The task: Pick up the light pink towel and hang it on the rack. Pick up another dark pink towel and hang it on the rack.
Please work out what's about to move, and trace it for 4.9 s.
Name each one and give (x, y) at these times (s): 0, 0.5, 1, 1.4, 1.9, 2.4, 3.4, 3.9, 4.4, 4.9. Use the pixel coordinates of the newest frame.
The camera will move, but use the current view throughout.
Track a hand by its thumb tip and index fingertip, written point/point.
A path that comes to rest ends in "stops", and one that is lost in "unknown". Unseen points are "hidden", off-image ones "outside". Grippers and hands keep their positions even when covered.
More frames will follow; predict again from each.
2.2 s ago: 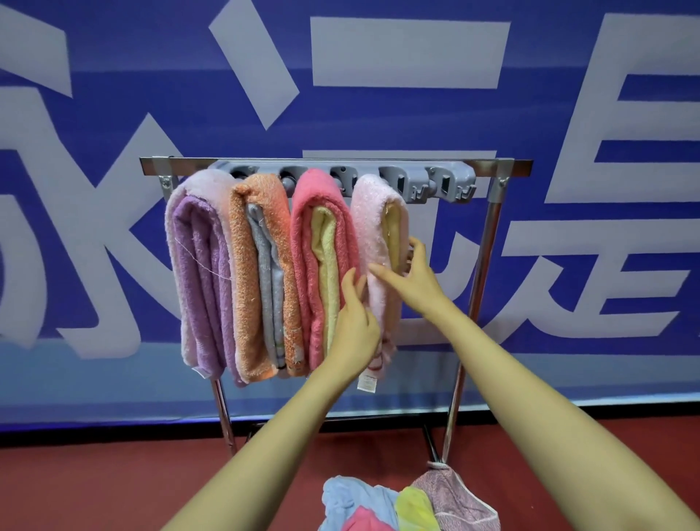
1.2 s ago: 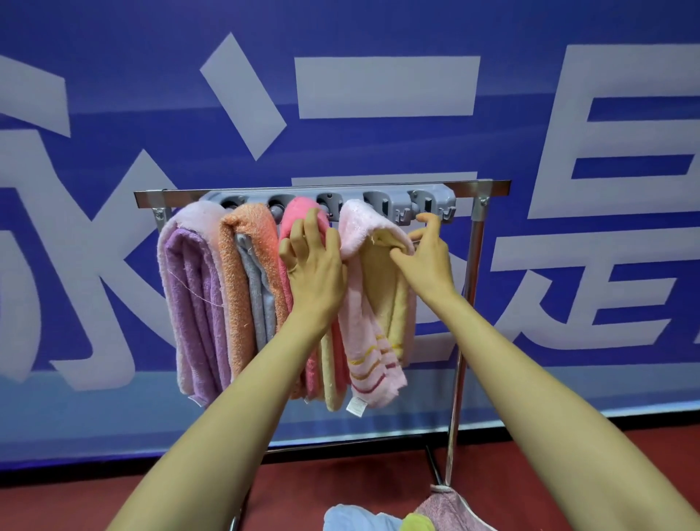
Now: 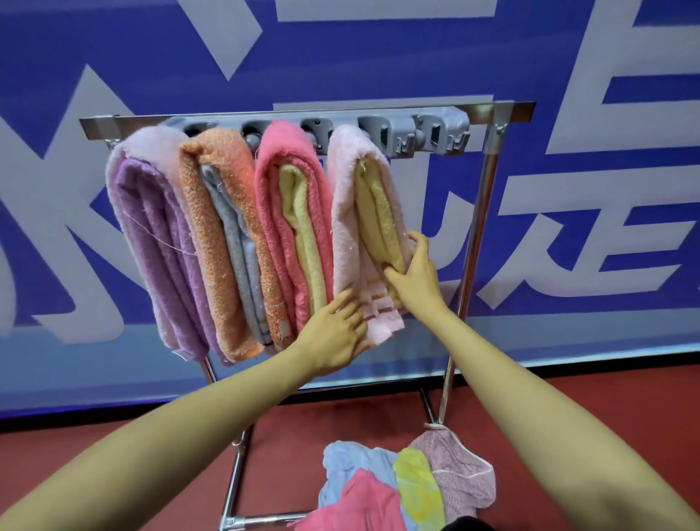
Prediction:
light pink towel: (346, 235) (337, 238) (339, 238) (340, 237) (353, 310) stops
dark pink towel: (359, 507) (359, 507) (359, 507) (359, 507) (359, 507) (359, 507) (339, 462) (302, 457) (312, 424) (304, 423)
left hand: (367, 337)/(348, 327) (344, 328)/(338, 306) (355, 336)/(347, 332) (336, 350)/(339, 342) (344, 427)/(365, 399) (349, 494)/(356, 470) (336, 458)/(334, 470) (348, 445)/(351, 448) (325, 465)/(320, 468) (336, 449)/(329, 440)
right hand: (385, 265)/(405, 235) (384, 273)/(404, 240) (385, 275)/(409, 241) (370, 303)/(377, 276) (409, 423)/(400, 378) (414, 497)/(409, 473) (378, 461)/(375, 466) (347, 457)/(348, 447) (376, 422)/(377, 413) (348, 434)/(346, 430)

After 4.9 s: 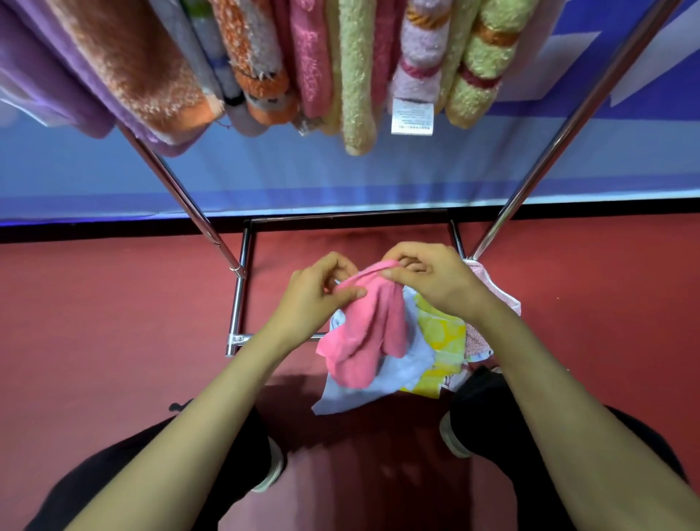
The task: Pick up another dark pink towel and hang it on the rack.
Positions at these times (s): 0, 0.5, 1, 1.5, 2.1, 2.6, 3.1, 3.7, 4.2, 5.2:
dark pink towel: (364, 325) (366, 325) (372, 311) (369, 327) (393, 293) (375, 320) (379, 319) (377, 316) (356, 288) (375, 336)
left hand: (365, 293)/(355, 281) (373, 281)/(372, 276) (371, 304)/(360, 285) (373, 281)/(379, 276) (335, 262)/(339, 266) (356, 275)/(346, 261) (368, 277)/(369, 267) (366, 277)/(371, 260) (307, 231)/(309, 221) (306, 280)/(296, 282)
right hand: (383, 275)/(381, 270) (369, 291)/(368, 274) (395, 239)/(392, 233) (379, 289)/(367, 261) (464, 222)/(462, 204) (387, 296)/(370, 282) (374, 276)/(380, 273) (374, 279)/(384, 265) (397, 274)/(399, 250) (443, 273)/(446, 257)

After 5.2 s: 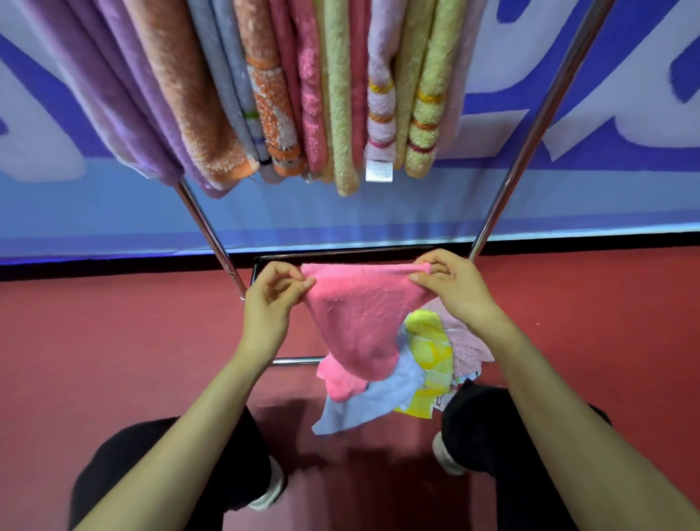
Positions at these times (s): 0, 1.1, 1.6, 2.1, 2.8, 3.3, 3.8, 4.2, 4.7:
dark pink towel: (359, 323) hidden hidden (459, 87) (377, 209) (440, 210) (411, 199) (414, 180) (476, 174)

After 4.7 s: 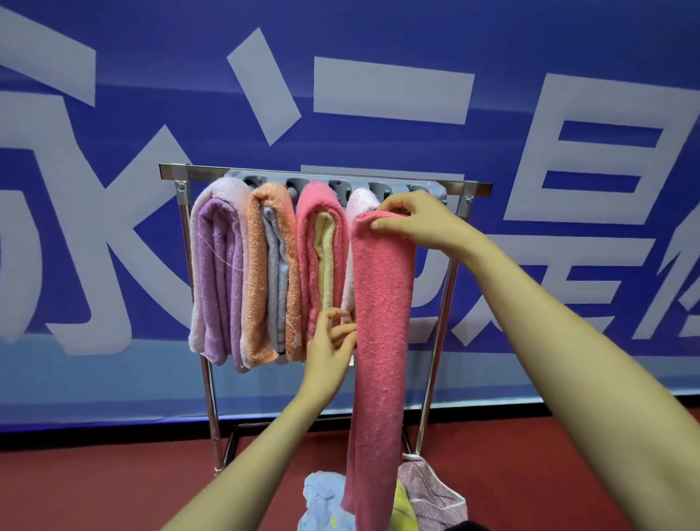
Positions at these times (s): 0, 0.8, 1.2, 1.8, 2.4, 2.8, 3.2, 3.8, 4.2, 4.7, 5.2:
dark pink towel: (378, 372) (393, 371) (393, 364) (357, 374) (366, 360) (355, 377) (371, 377) (352, 366) (360, 370) (378, 359) (379, 371)
left hand: (357, 331)/(350, 318) (373, 377)/(370, 355) (370, 365)/(361, 347) (373, 299)/(370, 261) (359, 305)/(364, 280) (366, 299)/(365, 263) (354, 287)/(346, 263) (362, 282)/(362, 253) (355, 273)/(351, 248) (353, 265)/(345, 250) (360, 281)/(353, 248)
right hand: (371, 220)/(369, 222) (406, 215)/(400, 213) (412, 211)/(409, 212) (406, 277)/(409, 287) (397, 273)/(396, 265) (396, 279)/(399, 269) (388, 279)/(394, 261) (400, 274)/(401, 262) (385, 274)/(391, 258) (391, 258)/(388, 244) (396, 264)/(401, 251)

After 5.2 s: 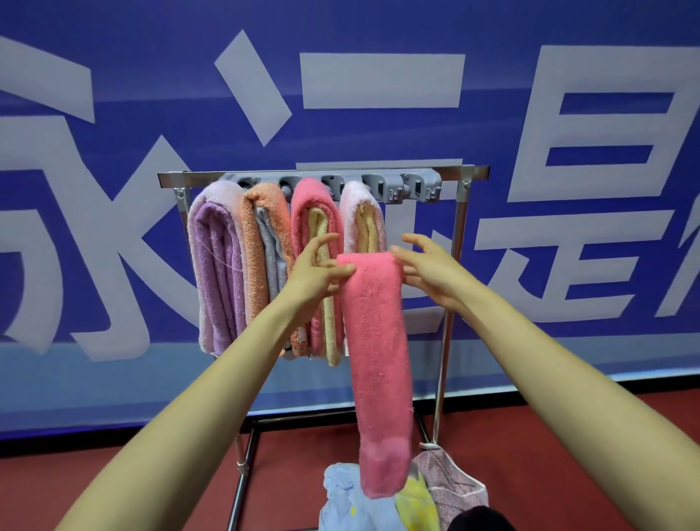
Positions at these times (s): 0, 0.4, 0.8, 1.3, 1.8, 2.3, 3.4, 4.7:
dark pink towel: (377, 361) (368, 354) (360, 363) (360, 362) (375, 356) (369, 317) (335, 268) (348, 261)
left hand: (354, 274)/(345, 242) (355, 275)/(351, 254) (352, 271)/(343, 253) (359, 276)/(363, 262) (382, 271)/(375, 261) (376, 222)/(383, 213) (345, 176)/(343, 172) (397, 228)/(344, 216)
right hand: (388, 254)/(394, 241) (378, 281)/(377, 263) (374, 287)/(386, 282) (367, 270)/(380, 293) (384, 265)/(379, 259) (401, 219)/(391, 216) (360, 177)/(363, 176) (381, 188)/(367, 184)

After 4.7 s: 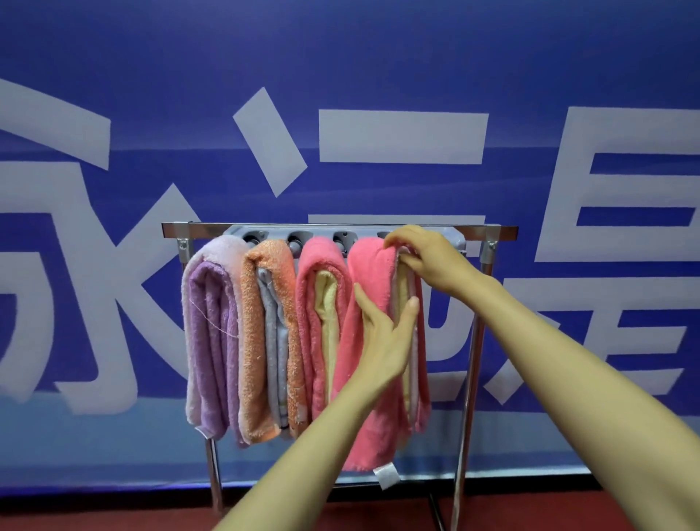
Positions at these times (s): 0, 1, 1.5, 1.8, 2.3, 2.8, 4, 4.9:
light pink towel: (413, 339) (413, 339) (413, 339) (413, 339) (387, 309) (405, 329) (395, 336) (384, 342)
dark pink towel: (359, 334) (377, 310) (370, 321) (368, 325) (363, 325) (362, 318) (363, 332) (363, 325)
left hand: (418, 301)/(356, 281) (423, 331)/(368, 298) (375, 363)/(353, 325) (374, 370)/(360, 331) (389, 384)/(387, 348) (382, 357)/(381, 354) (393, 393)/(375, 376) (370, 385)/(356, 350)
right hand: (400, 251)/(384, 245) (403, 251)/(386, 247) (392, 278)/(405, 247) (380, 304)/(409, 275) (383, 318)/(412, 286) (417, 306)/(435, 268) (406, 350)/(433, 323) (383, 363)/(411, 333)

